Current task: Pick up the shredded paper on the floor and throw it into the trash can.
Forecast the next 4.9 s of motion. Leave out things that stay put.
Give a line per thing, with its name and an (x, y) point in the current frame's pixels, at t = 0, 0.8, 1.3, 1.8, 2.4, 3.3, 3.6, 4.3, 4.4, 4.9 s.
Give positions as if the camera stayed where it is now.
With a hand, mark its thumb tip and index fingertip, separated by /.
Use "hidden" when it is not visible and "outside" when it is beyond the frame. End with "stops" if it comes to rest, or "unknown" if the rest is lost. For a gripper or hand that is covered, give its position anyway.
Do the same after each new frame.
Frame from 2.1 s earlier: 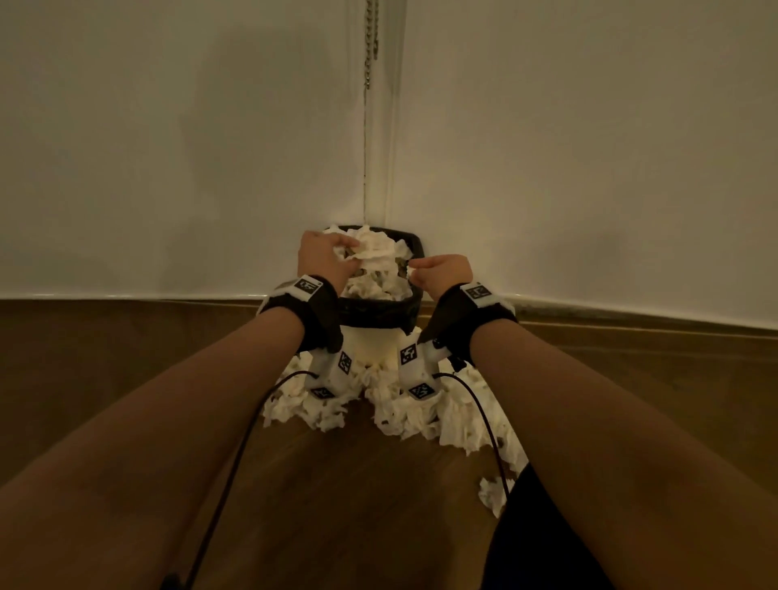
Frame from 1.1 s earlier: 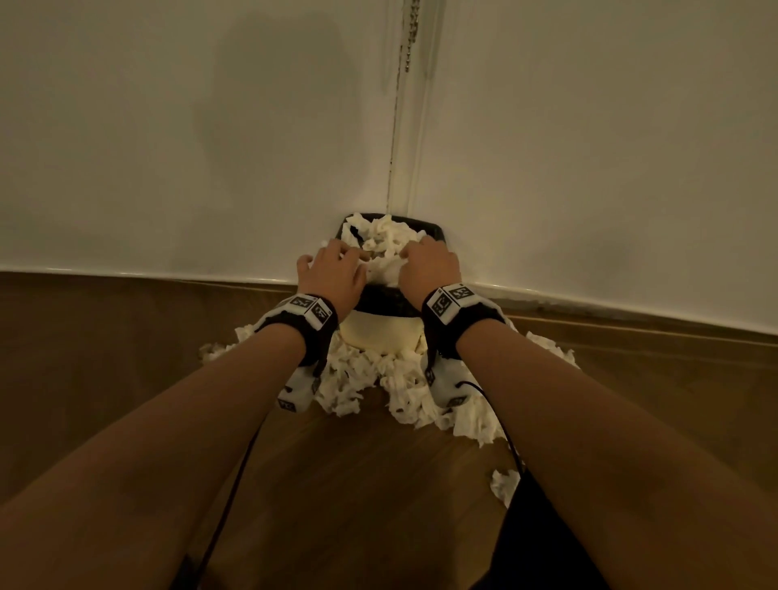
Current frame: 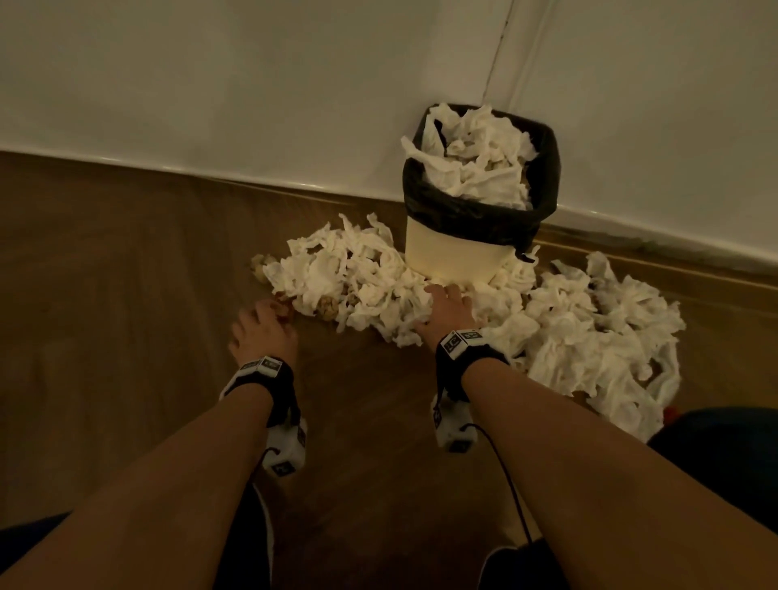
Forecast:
crumpled brown paper ball: (280, 309) (282, 316) (291, 309) (310, 289) (362, 199) (468, 146) hidden hidden hidden hidden
white shredded paper clump: (440, 304) (430, 296) (435, 292) (436, 276) (473, 172) (511, 155) (496, 168) (486, 165) (485, 165) (491, 171)
left hand: (286, 329)/(267, 313) (288, 323)/(286, 309) (295, 317)/(293, 306) (319, 290)/(315, 277) (376, 203)/(369, 182) (479, 155)/(474, 136) (475, 184)/(471, 169) (451, 198)/(449, 203) (458, 194)/(456, 195) (466, 124)/(443, 153)
right hand: (416, 321)/(427, 289) (418, 314)/(415, 306) (431, 302)/(424, 298) (450, 279)/(447, 267) (486, 199)/(489, 175) (542, 154)/(538, 152) (511, 182)/(505, 182) (464, 208)/(466, 211) (462, 206)/(466, 206) (470, 136)/(470, 146)

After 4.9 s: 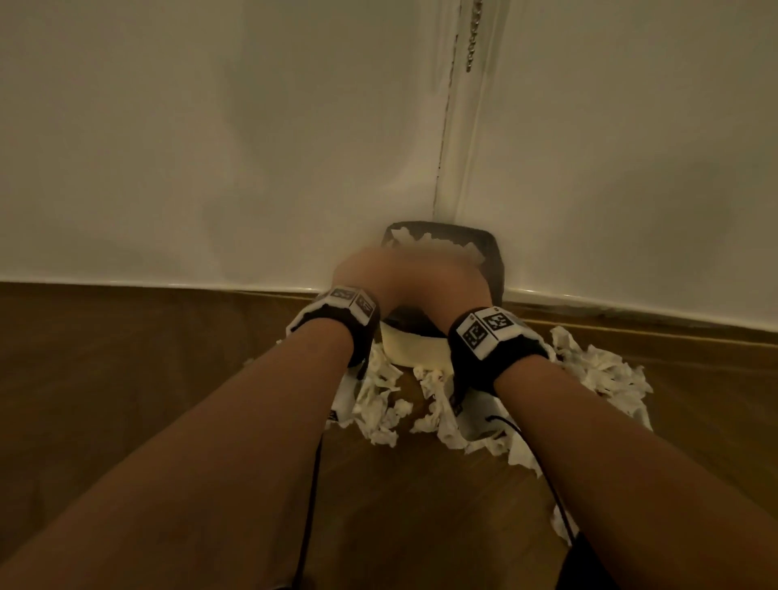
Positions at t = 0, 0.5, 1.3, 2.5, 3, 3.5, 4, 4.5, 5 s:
white paper shred: hidden hidden (338, 414) (370, 404) (365, 377) (405, 290) (416, 268) (403, 288) (402, 289)
small white paper wad: hidden (376, 425) (376, 425) (442, 435) (441, 413) (502, 325) (502, 283) (458, 292) (458, 293)
left hand: (411, 254)/(396, 276) (362, 369)/(345, 392) (328, 424)/(332, 415) (371, 432)/(385, 411) (367, 391)/(374, 369) (404, 294)/(392, 296) (406, 272)/(418, 255) (394, 283)/(404, 277) (402, 296)/(404, 289)
right hand: (416, 263)/(420, 266) (385, 401)/(396, 386) (390, 425)/(390, 421) (465, 398)/(443, 426) (435, 395)/(428, 399) (495, 302)/(478, 295) (493, 287)/(485, 270) (469, 280)/(471, 271) (444, 295)/(450, 285)

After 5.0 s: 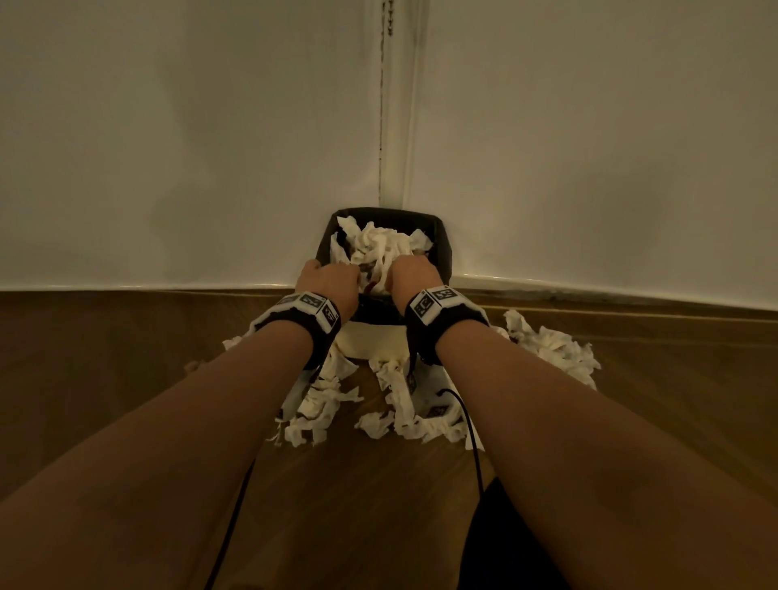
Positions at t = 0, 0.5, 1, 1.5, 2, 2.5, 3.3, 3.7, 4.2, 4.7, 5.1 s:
crumpled white paper strips: hidden hidden (311, 414) (311, 414) (302, 423) (304, 412) (300, 368) (317, 342) (359, 288) (361, 222) (365, 241)
small white paper scrap: (373, 425) (373, 425) (373, 425) (365, 420) (366, 424) (367, 428) (405, 329) (442, 323) (465, 289) (441, 252) (416, 257)
left hand: (348, 283)/(351, 277) (324, 297)/(324, 274) (294, 406)/(295, 390) (326, 432)/(295, 415) (322, 435)/(308, 439) (304, 423)/(298, 414) (304, 344)/(280, 336) (288, 320)/(307, 305) (336, 249)/(355, 244) (348, 200)/(353, 178) (351, 236)/(358, 227)
right hand: (392, 281)/(399, 271) (401, 265)/(398, 248) (355, 331)/(355, 340) (361, 420)/(371, 401) (361, 444)/(368, 434) (360, 426)/(356, 420) (413, 308)/(379, 324) (435, 304)/(422, 298) (451, 267)/(435, 260) (448, 242)/(434, 237) (416, 251)/(407, 252)

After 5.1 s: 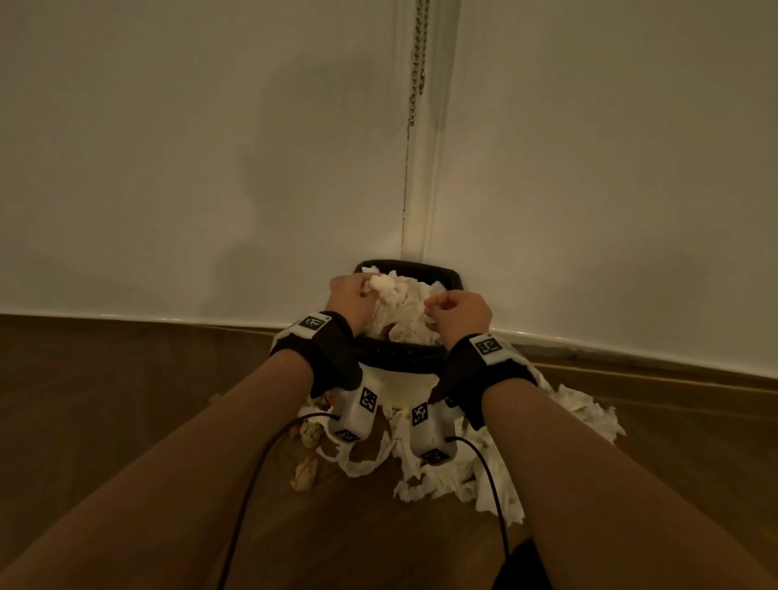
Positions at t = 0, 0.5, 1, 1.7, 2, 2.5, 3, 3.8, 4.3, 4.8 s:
crumpled white paper strips: (385, 292) (392, 307) (399, 310) (385, 322) (385, 322) (385, 322) (385, 322) (385, 322) hidden hidden
crumpled brown paper ball: (304, 474) (304, 474) (304, 474) (304, 474) (304, 474) hidden hidden (288, 442) (315, 378) (349, 293)
long curled white paper strip: (362, 465) (362, 465) (362, 465) (362, 465) (362, 465) (348, 462) (366, 446) (374, 438) (385, 369) (444, 290)
left hand: (373, 286)/(380, 278) (387, 326)/(389, 316) (386, 324)/(381, 328) (316, 336)/(328, 320) (275, 416)/(284, 403) (314, 482)/(333, 451) (311, 485)/(320, 462) (303, 458)/(301, 434) (329, 383)/(321, 343) (363, 297)/(352, 265)
right hand: (433, 303)/(424, 304) (400, 334)/(399, 312) (381, 353)/(395, 335) (410, 316)/(416, 314) (346, 340)/(356, 347) (352, 459)/(337, 437) (349, 471)/(338, 465) (363, 442)/(366, 430) (394, 369)/(385, 351) (442, 286)/(440, 273)

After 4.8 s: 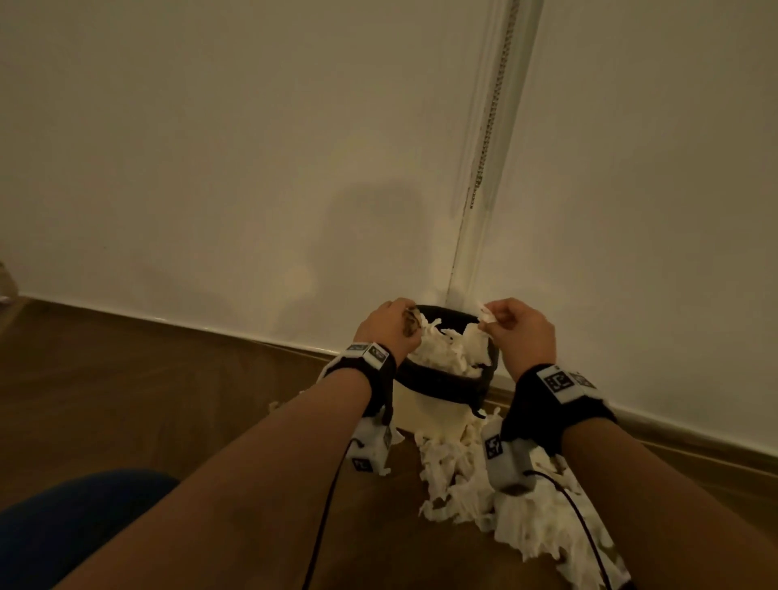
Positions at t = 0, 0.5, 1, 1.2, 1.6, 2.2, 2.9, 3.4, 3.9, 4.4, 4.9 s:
crumpled brown paper ball: (412, 320) (424, 335) hidden hidden hidden (416, 348) stops
long curled white paper strip: (483, 326) (470, 336) (467, 352) (465, 355) (469, 356) stops
crumpled brown paper scrap: (275, 411) (275, 411) (275, 411) (275, 411) (275, 411) (275, 411) (275, 411) (274, 418) (272, 424) (290, 403) (313, 374)
patterned brown paper ball: (349, 445) (349, 445) (349, 445) (349, 445) (349, 445) (349, 445) (349, 445) (341, 443) (341, 454) (371, 426) (414, 385)
left hand: (419, 326)/(413, 302) (432, 341)/(429, 331) (429, 351)/(425, 354) (430, 365)/(426, 370) (420, 341)/(426, 331) (305, 400)/(317, 389) (285, 426)/(271, 416) (285, 418)/(278, 400) (279, 426)/(276, 428) (268, 415)/(260, 413) (319, 375)/(313, 379)
right hand: (482, 323)/(481, 313) (474, 330)/(472, 329) (448, 368)/(452, 362) (442, 375)/(442, 366) (452, 354)/(460, 357) (373, 368)/(378, 384) (347, 446)/(350, 427) (342, 465)/(338, 446) (339, 462)/(342, 455) (341, 443)/(345, 446) (421, 352)/(412, 379)

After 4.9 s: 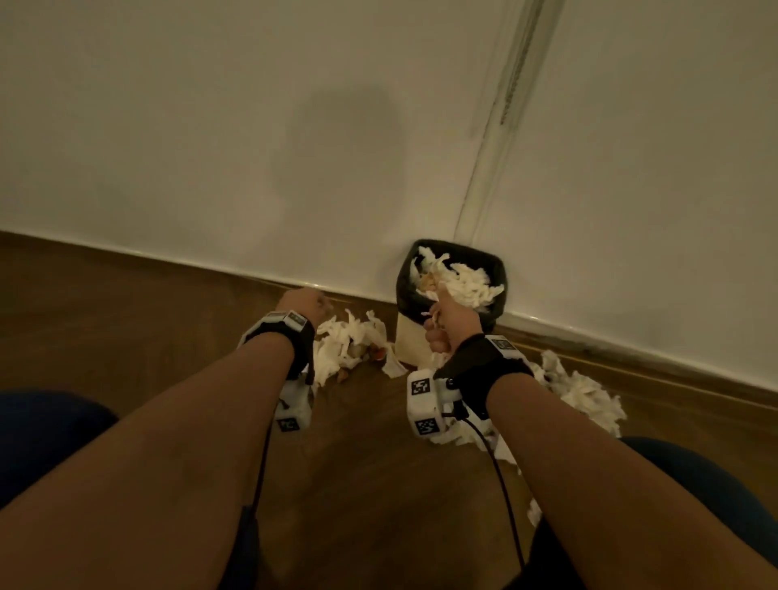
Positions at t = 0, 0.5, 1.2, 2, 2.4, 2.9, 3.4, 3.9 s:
crumpled brown paper scrap: (323, 307) (382, 285) (467, 253) hidden hidden hidden (431, 289) (431, 289)
patterned brown paper ball: (434, 316) (544, 257) (510, 257) hidden hidden hidden (443, 292) (443, 292)
left hand: (329, 308)/(323, 312) (462, 232)/(475, 211) (463, 256)/(468, 253) (442, 286)/(437, 281) (435, 289)/(429, 287) (431, 299)/(433, 297) (416, 257)/(421, 259) (353, 301)/(359, 300)
right hand: (440, 284)/(431, 311) (553, 256)/(551, 244) (509, 260)/(514, 253) (454, 285)/(457, 272) (452, 292)/(451, 287) (442, 303)/(445, 292) (445, 283)/(456, 276) (389, 302)/(391, 315)

